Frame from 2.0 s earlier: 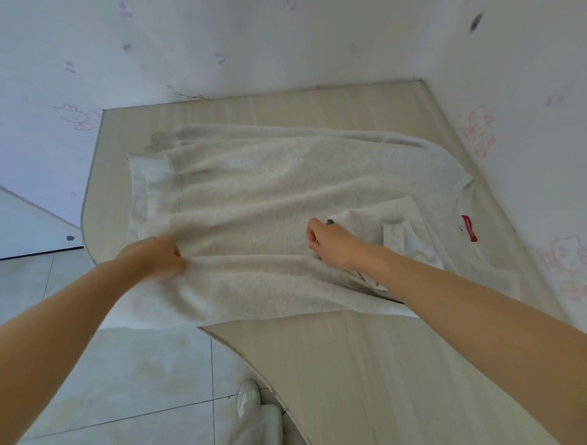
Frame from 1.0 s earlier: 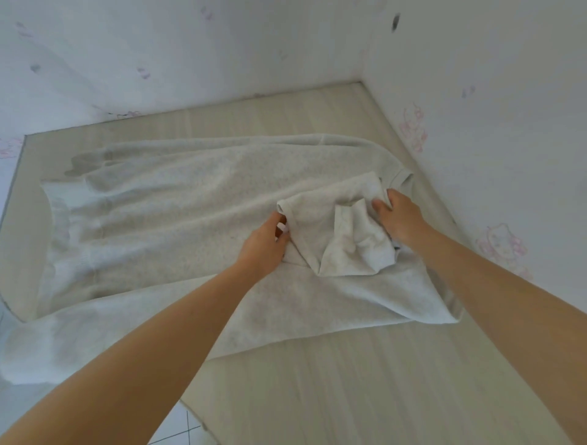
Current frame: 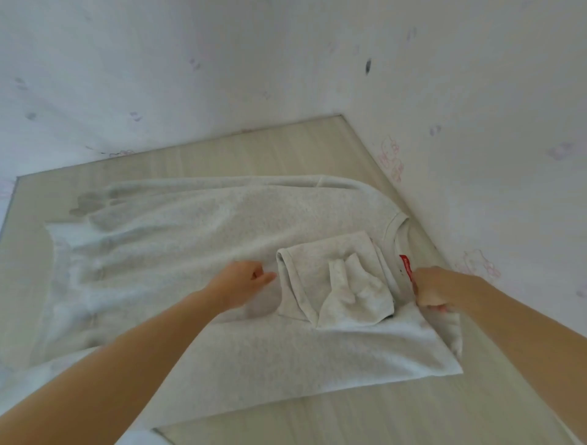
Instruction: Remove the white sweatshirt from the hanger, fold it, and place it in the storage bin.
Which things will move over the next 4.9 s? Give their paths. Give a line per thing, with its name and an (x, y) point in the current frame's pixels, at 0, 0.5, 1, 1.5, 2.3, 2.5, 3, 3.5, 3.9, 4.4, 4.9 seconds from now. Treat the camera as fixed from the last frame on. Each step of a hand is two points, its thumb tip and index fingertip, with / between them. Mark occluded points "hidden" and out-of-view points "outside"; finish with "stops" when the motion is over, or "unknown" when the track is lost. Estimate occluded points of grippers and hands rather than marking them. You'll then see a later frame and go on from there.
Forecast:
white sweatshirt: (243, 307) (243, 275) (241, 266) (252, 260) (247, 248) (243, 245) (258, 293) (265, 293) (251, 300) (228, 300) (223, 307)
left hand: (272, 275)/(257, 287) (241, 189)/(241, 185) (244, 185)/(236, 198) (245, 189)/(244, 192) (246, 157)/(241, 164) (237, 162)/(238, 162) (240, 261)/(243, 258) (285, 240)/(272, 243) (194, 258)/(202, 237) (114, 235)/(123, 229) (91, 327)/(96, 320)
right hand: (432, 306)/(428, 304) (359, 189)/(366, 188) (322, 160)/(327, 163) (346, 148)/(356, 150) (355, 128)/(354, 129) (368, 130)/(365, 125) (393, 244)/(394, 251) (370, 203)/(372, 211) (340, 225)/(329, 206) (250, 260)/(238, 250) (258, 303)/(250, 291)

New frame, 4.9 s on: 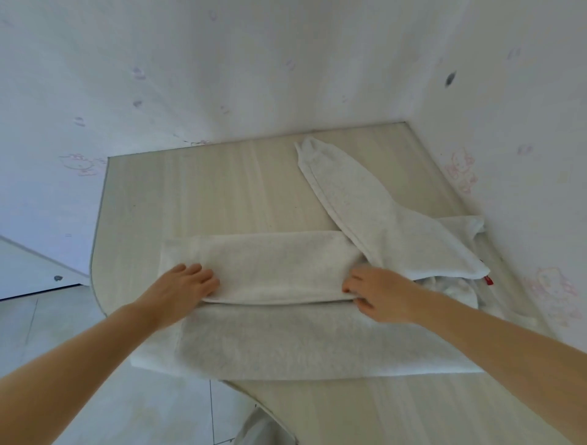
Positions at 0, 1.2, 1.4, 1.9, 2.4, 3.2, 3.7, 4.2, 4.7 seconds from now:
white sweatshirt: (316, 298) (337, 285) (336, 282) (339, 277) (360, 284) (337, 313) (346, 305) (353, 315) (344, 301)
left hand: (194, 304)/(202, 298) (342, 209)/(338, 216) (333, 188)/(322, 192) (337, 200)/(332, 196) (384, 179)/(383, 187) (411, 365)/(390, 325) (447, 323)/(430, 273) (389, 263)/(384, 244) (384, 242)/(377, 245)
right hand: (352, 298)/(340, 286) (426, 202)/(423, 210) (394, 193)/(397, 200) (388, 176)/(387, 184) (488, 179)/(466, 177) (482, 383)/(459, 335) (467, 256)/(457, 234) (458, 303)/(452, 290) (464, 321)/(464, 304)

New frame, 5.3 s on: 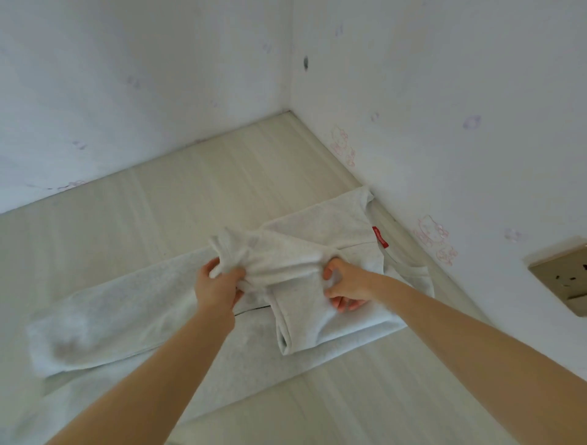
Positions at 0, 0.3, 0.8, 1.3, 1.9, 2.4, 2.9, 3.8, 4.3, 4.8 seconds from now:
white sweatshirt: (243, 317) (248, 323) (234, 316) (226, 300) (222, 311) (258, 297) (243, 283) (218, 341) (209, 349) (210, 308)
left hand: (244, 270)/(222, 257) (244, 286)/(230, 278) (260, 232)/(260, 200) (286, 318)/(301, 291) (299, 331)/(296, 283) (262, 298)/(263, 269) (202, 296)/(212, 266) (96, 429)/(139, 384) outside/(139, 427) (133, 317)/(142, 337)
right hand: (325, 292)/(323, 280) (324, 288)/(330, 288) (310, 252)/(302, 253) (325, 275)/(325, 263) (318, 278)/(327, 239) (282, 226)/(279, 205) (286, 226)/(295, 209) outside/(259, 411) outside/(229, 443) (270, 362)/(268, 377)

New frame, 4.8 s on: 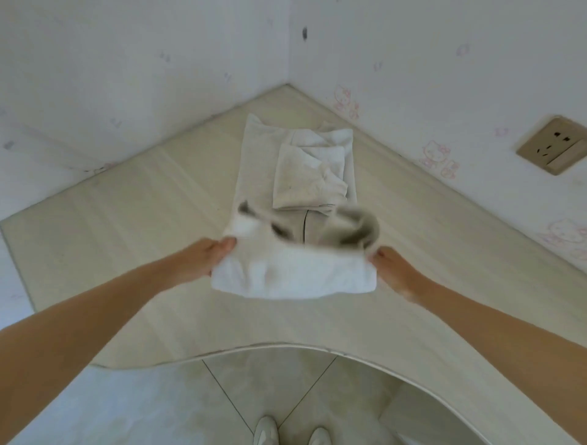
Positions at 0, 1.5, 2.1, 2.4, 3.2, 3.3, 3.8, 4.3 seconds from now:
white sweatshirt: (295, 220) (296, 211) (282, 228) (284, 198) (287, 180) (286, 174) stops
left hand: (234, 237)/(236, 261) (235, 248)/(233, 222) (202, 245)/(218, 247) (211, 188)/(213, 189) (239, 154)/(239, 159) (236, 148)/(237, 156) (229, 150)/(228, 165) (231, 158)/(226, 177)
right hand: (354, 249)/(352, 264) (345, 239)/(366, 210) (365, 247)/(359, 252) (364, 202)/(355, 207) (328, 149)/(337, 153) (328, 143)/(334, 144) (322, 142)/(333, 149) (326, 153)/(335, 165)

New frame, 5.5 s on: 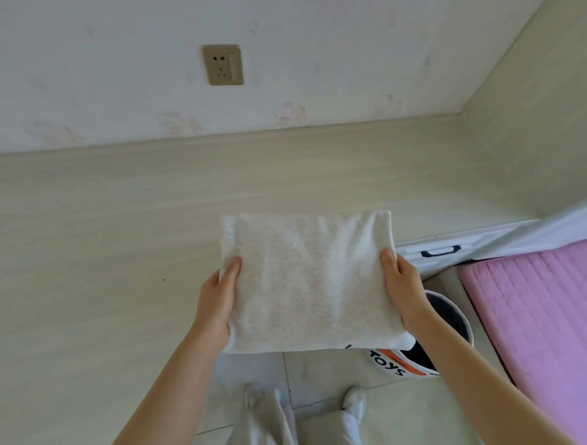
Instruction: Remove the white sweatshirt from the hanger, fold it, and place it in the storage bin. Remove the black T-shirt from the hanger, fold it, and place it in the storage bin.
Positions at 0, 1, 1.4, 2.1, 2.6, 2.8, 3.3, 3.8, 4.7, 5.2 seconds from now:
white sweatshirt: (312, 283) (500, 324) (458, 322) (422, 328) (427, 328) (439, 335) (439, 335) (439, 335) hidden hidden
left hand: (237, 257)/(248, 265) (442, 303)/(438, 305) (416, 309)/(415, 310) (388, 313)/(381, 313) (393, 325)/(387, 313) (407, 325)/(406, 315) (496, 323)/(504, 323) outside unknown
right hand: (387, 250)/(373, 264) (526, 346)/(516, 350) (476, 338)/(474, 339) (438, 346)/(439, 347) (434, 335)/(437, 336) (444, 331)/(443, 331) (531, 353)/(525, 347) outside unknown

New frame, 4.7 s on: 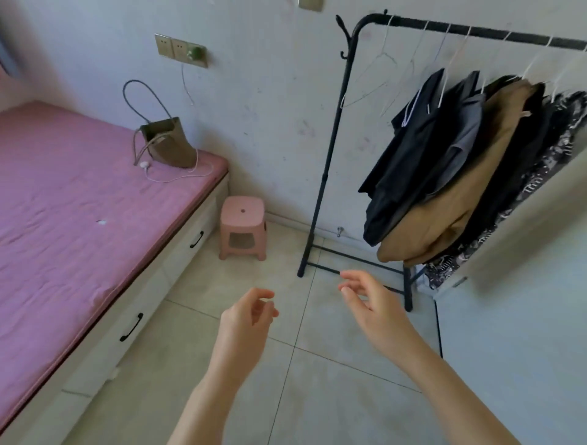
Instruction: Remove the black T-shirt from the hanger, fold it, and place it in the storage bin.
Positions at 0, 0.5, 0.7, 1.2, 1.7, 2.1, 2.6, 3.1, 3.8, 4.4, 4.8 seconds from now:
black T-shirt: (404, 161) (404, 161) (404, 161) (404, 161) (399, 150) (415, 162) (423, 199) (447, 241) (389, 200) (342, 192) (328, 175)
pale pink hanger: (445, 81) (445, 81) (445, 81) (445, 81) (454, 73) (473, 64) (496, 86) (523, 119) (508, 103) (496, 100) (480, 86)
left hand: (267, 305)/(277, 300) (389, 192)/(393, 188) (415, 154)/(418, 151) (444, 114)/(440, 110) (443, 112)/(442, 109) (458, 98)/(461, 94) (477, 118)/(482, 116) (467, 125)/(453, 127) (418, 99)/(424, 105) (412, 81)/(405, 91) (394, 64)/(392, 72)
right hand: (343, 288)/(338, 274) (441, 162)/(435, 155) (467, 119)/(462, 114) (471, 85)/(465, 89) (452, 79)/(445, 79) (469, 65)/(467, 61) (497, 79)/(493, 83) (519, 100)/(540, 128) (541, 101)/(538, 114) (524, 57)/(506, 71) (485, 54)/(480, 61)

